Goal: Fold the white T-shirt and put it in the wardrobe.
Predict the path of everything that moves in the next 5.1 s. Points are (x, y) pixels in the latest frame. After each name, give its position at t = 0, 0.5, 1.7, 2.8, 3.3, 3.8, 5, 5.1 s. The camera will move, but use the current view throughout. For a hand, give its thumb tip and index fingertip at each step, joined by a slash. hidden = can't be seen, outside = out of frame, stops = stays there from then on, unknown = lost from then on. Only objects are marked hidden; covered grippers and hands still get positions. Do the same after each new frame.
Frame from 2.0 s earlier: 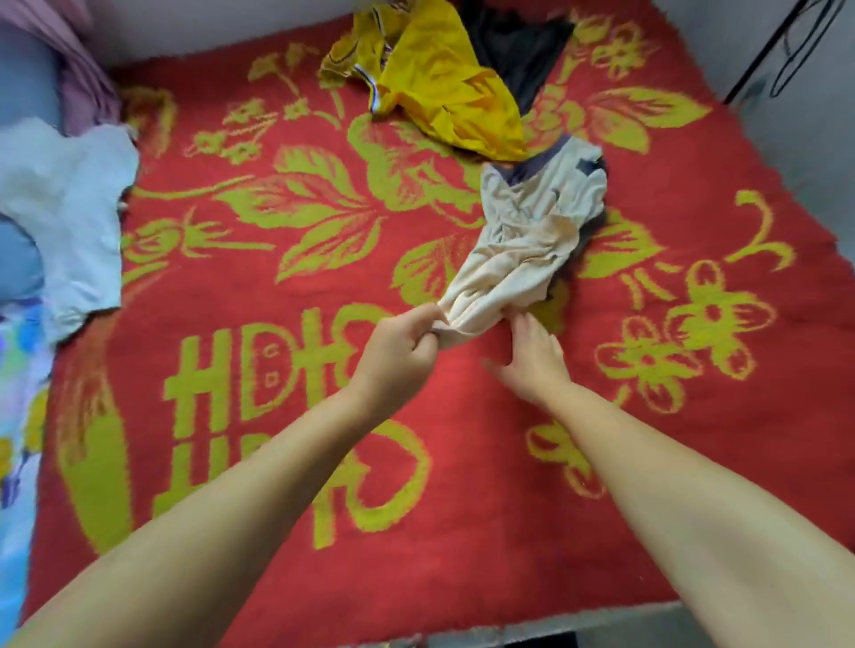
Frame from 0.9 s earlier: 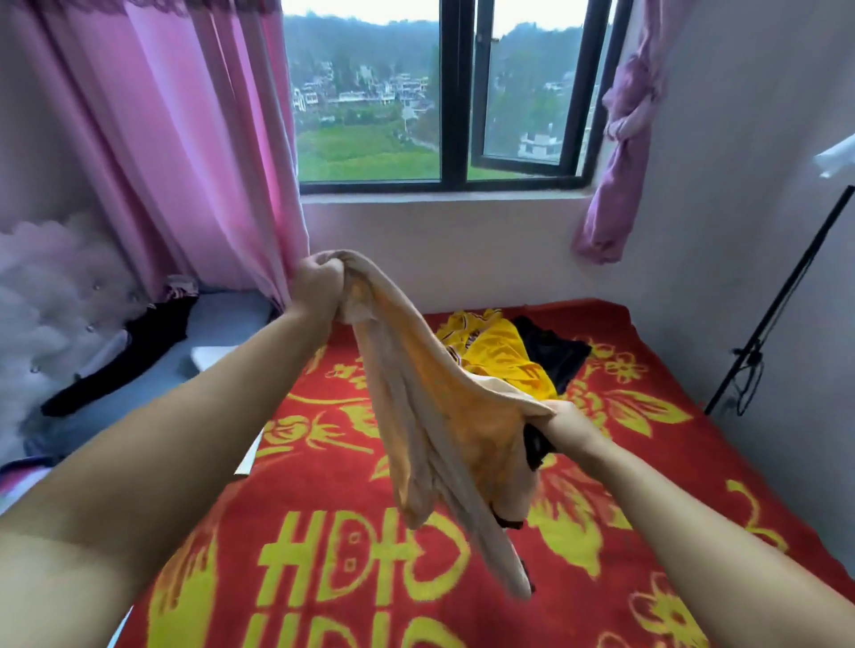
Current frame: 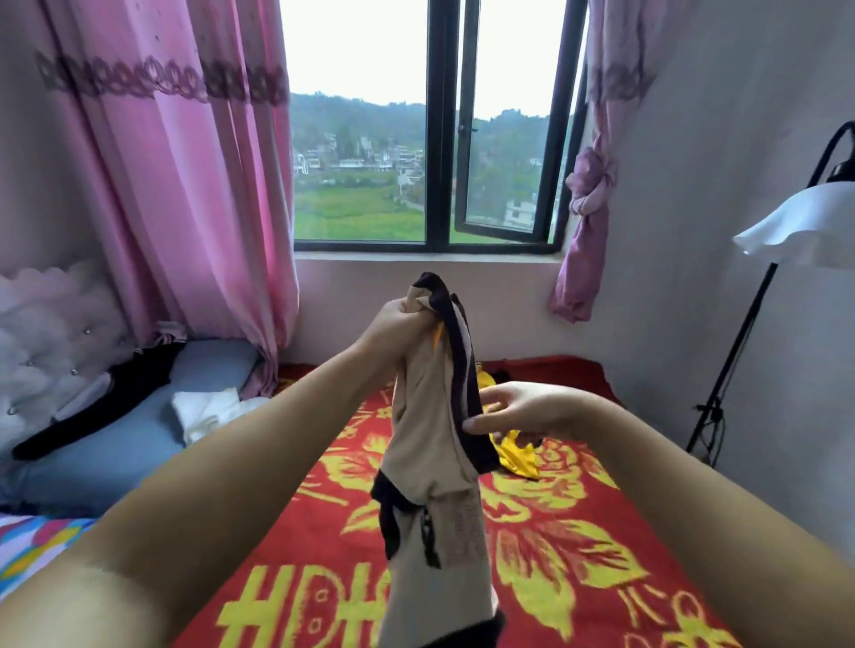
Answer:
white sleeveless T-shirt with dark trim: (434, 468) (421, 426) (438, 487) (493, 446) (433, 482) (427, 483) (556, 425) (549, 425)
left hand: (444, 311)/(445, 322) (385, 341)/(378, 328) (461, 284)/(478, 297) (358, 269)/(359, 295) (400, 275)/(406, 299) (446, 291)/(442, 252) (526, 386)/(525, 376) (516, 380)/(507, 377)
right hand: (458, 421)/(458, 418) (474, 302)/(482, 318) (466, 298)/(456, 309) (580, 263)/(582, 283) (513, 294)/(518, 315) (450, 284)/(434, 285) (578, 217)/(560, 233) (588, 217)/(575, 232)

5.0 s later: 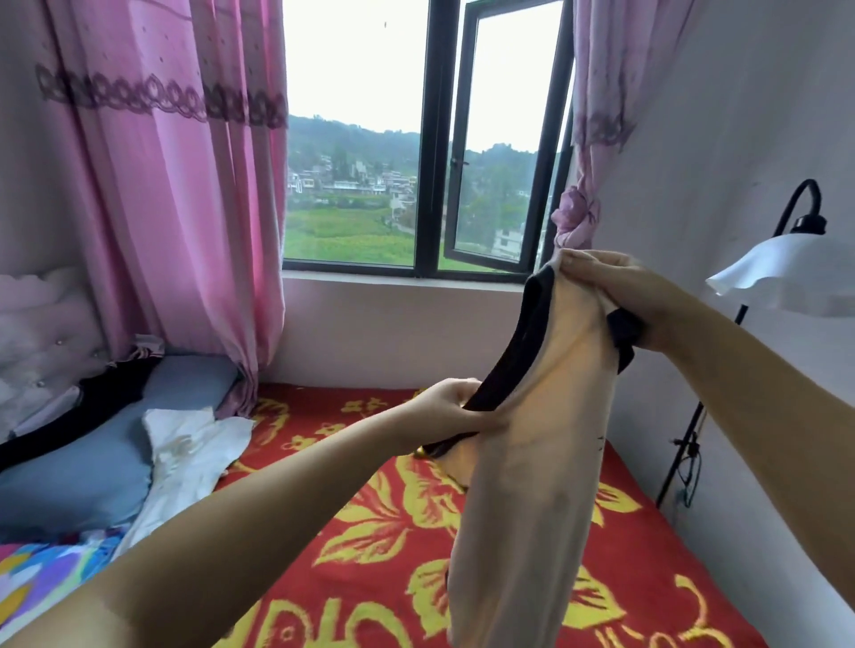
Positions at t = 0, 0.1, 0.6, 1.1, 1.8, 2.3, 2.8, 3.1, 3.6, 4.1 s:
white sleeveless T-shirt with dark trim: (534, 461) (527, 460) (457, 478) (440, 470) (450, 495) (452, 483) (431, 477) (406, 510) (399, 422) outside
left hand: (506, 419)/(506, 408) (496, 413)/(488, 410) (363, 347)/(361, 363) (357, 298)/(357, 316) (441, 333)/(457, 340) (428, 319)/(433, 332) (407, 318)/(381, 337) (376, 382)/(357, 383) (375, 387)/(371, 385) outside
right hand: (558, 259)/(541, 273) (568, 260)/(555, 272) (585, 304)/(568, 314) (550, 308)/(540, 316) (448, 336)/(445, 351) (492, 356)/(485, 360) (498, 318)/(483, 343) (447, 364)/(448, 385) (453, 374)/(456, 391) outside

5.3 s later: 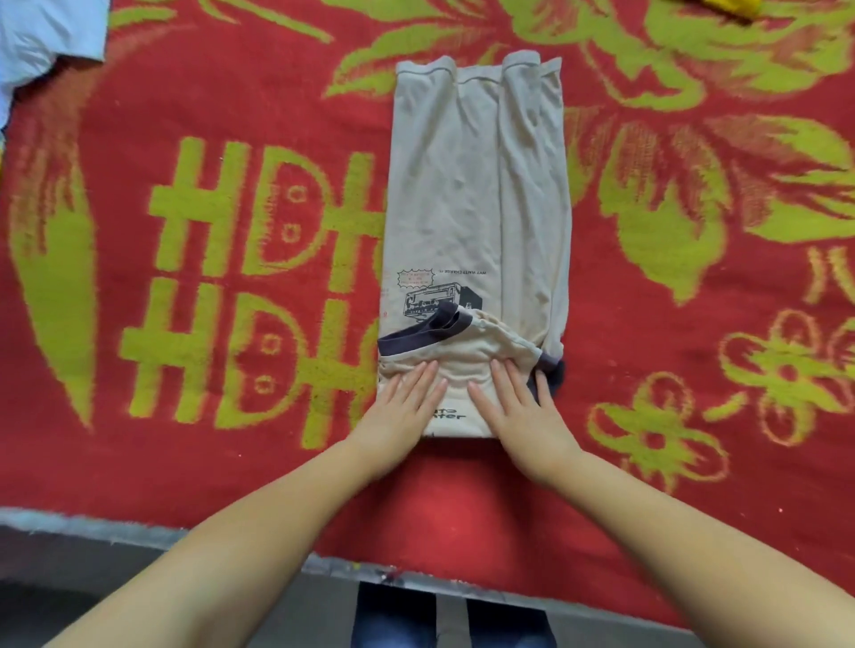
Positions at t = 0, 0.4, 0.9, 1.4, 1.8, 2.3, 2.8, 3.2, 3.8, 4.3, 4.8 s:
white sleeveless T-shirt with dark trim: (474, 254) (472, 312) (464, 277) (468, 268) (462, 343) (455, 304) (456, 305) (448, 292) outside hidden hidden
left hand: (411, 410)/(436, 381) (391, 470)/(426, 480) (408, 298)/(400, 251) (390, 372)/(430, 319) (371, 378)/(383, 386) (447, 326)/(428, 274) (445, 377)/(426, 308) (399, 335)/(432, 289) (64, 431)/(75, 315) outside unknown
right hand: (507, 416)/(472, 372) (527, 472)/(508, 484) (508, 302)/(501, 257) (522, 360)/(473, 328) (529, 354)/(532, 354) (465, 315)/(462, 271) (494, 381)/(469, 317) (490, 318)/(457, 286) (270, 365)/(137, 303) outside unknown

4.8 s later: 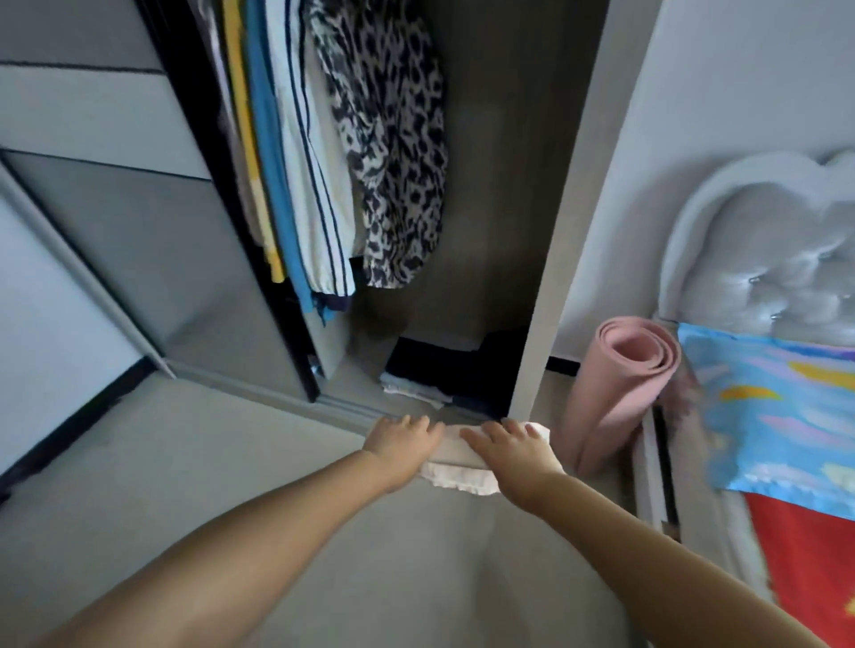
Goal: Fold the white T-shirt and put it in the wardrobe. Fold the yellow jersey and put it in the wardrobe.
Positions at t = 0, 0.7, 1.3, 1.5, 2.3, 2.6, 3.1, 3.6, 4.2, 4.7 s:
white sleeveless T-shirt with dark trim: (457, 454) (399, 327) (421, 320) (422, 328) (418, 331) (418, 331) (418, 331) hidden hidden hidden
left hand: (406, 447)/(434, 417) (376, 336)/(391, 329) (413, 321)/(422, 312) (415, 337)/(426, 326) (421, 341)/(425, 335) (426, 310)/(431, 311) (448, 279)/(454, 278) (622, 401)/(612, 403) outside unknown
right hand: (501, 461)/(464, 421) (430, 350)/(410, 329) (439, 334)/(432, 316) (438, 347)/(433, 329) (431, 343)/(438, 342) (440, 308)/(446, 318) (465, 284)/(469, 300) (659, 451)/(647, 480) unknown

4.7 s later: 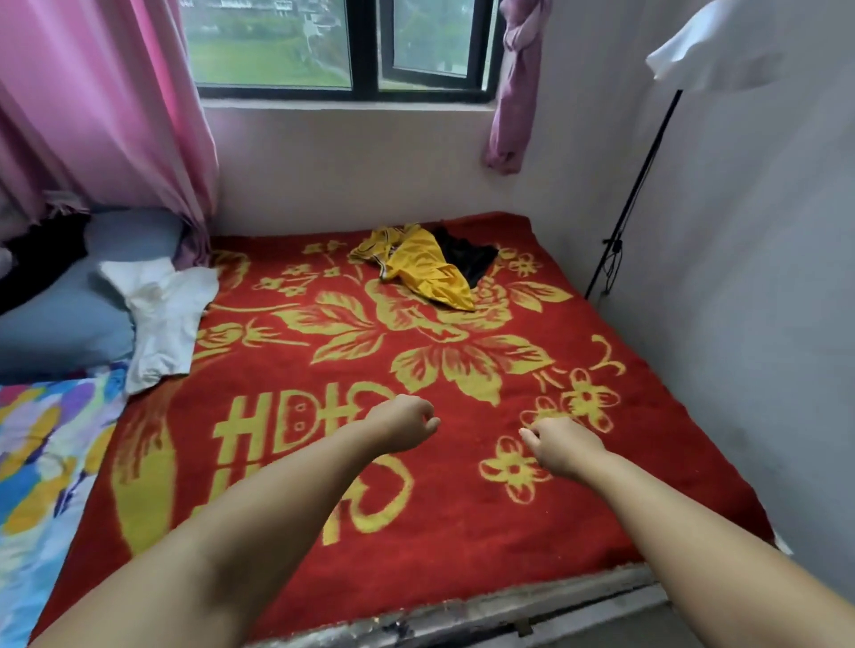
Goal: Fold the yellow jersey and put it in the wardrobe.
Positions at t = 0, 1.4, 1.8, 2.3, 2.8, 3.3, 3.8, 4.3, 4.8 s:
yellow Lakers jersey: (417, 263) (417, 263) (446, 292) (438, 318) (446, 276) (439, 260) (470, 279) (426, 254) (476, 237)
left hand: (436, 417)/(422, 430) (453, 326)/(455, 309) (454, 305)/(456, 307) (445, 374)/(440, 380) (434, 283)/(424, 268) (385, 294)/(388, 298) (353, 224)/(359, 226) (435, 80)/(428, 118) (467, 229)/(468, 228)
right hand: (521, 426)/(537, 451) (471, 373)/(472, 363) (472, 371)/(474, 361) (459, 384)/(464, 359) (443, 263)/(435, 270) (447, 86)/(441, 91) (497, 181)/(488, 172) (435, 133)/(432, 148) (475, 87)/(471, 102)

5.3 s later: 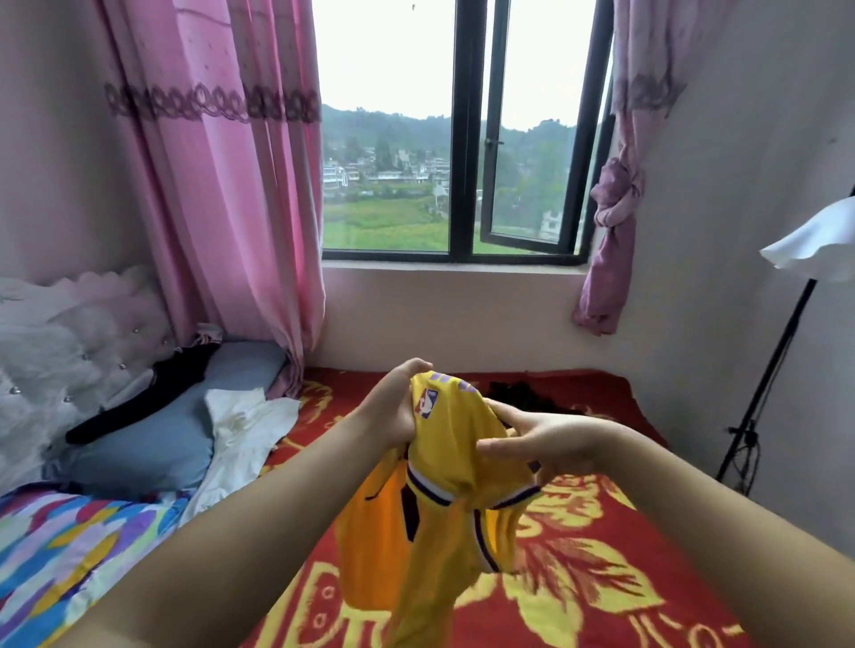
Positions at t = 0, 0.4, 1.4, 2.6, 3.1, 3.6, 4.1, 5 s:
yellow Lakers jersey: (434, 494) (440, 485) (447, 513) (475, 485) (467, 484) (471, 464) (500, 448) (476, 429)
left hand: (438, 368)/(455, 384) (413, 398)/(407, 409) (408, 434)/(384, 428) (376, 322)/(379, 344) (404, 352)/(395, 364) (463, 309)/(481, 324) (474, 317)/(472, 310) (472, 416)/(456, 408)
right hand: (472, 446)/(469, 400) (512, 382)/(509, 397) (501, 350)/(483, 350) (524, 332)/(523, 334) (542, 338)/(552, 359) (481, 361)/(465, 344) (526, 317)/(526, 327) (527, 386)/(510, 391)

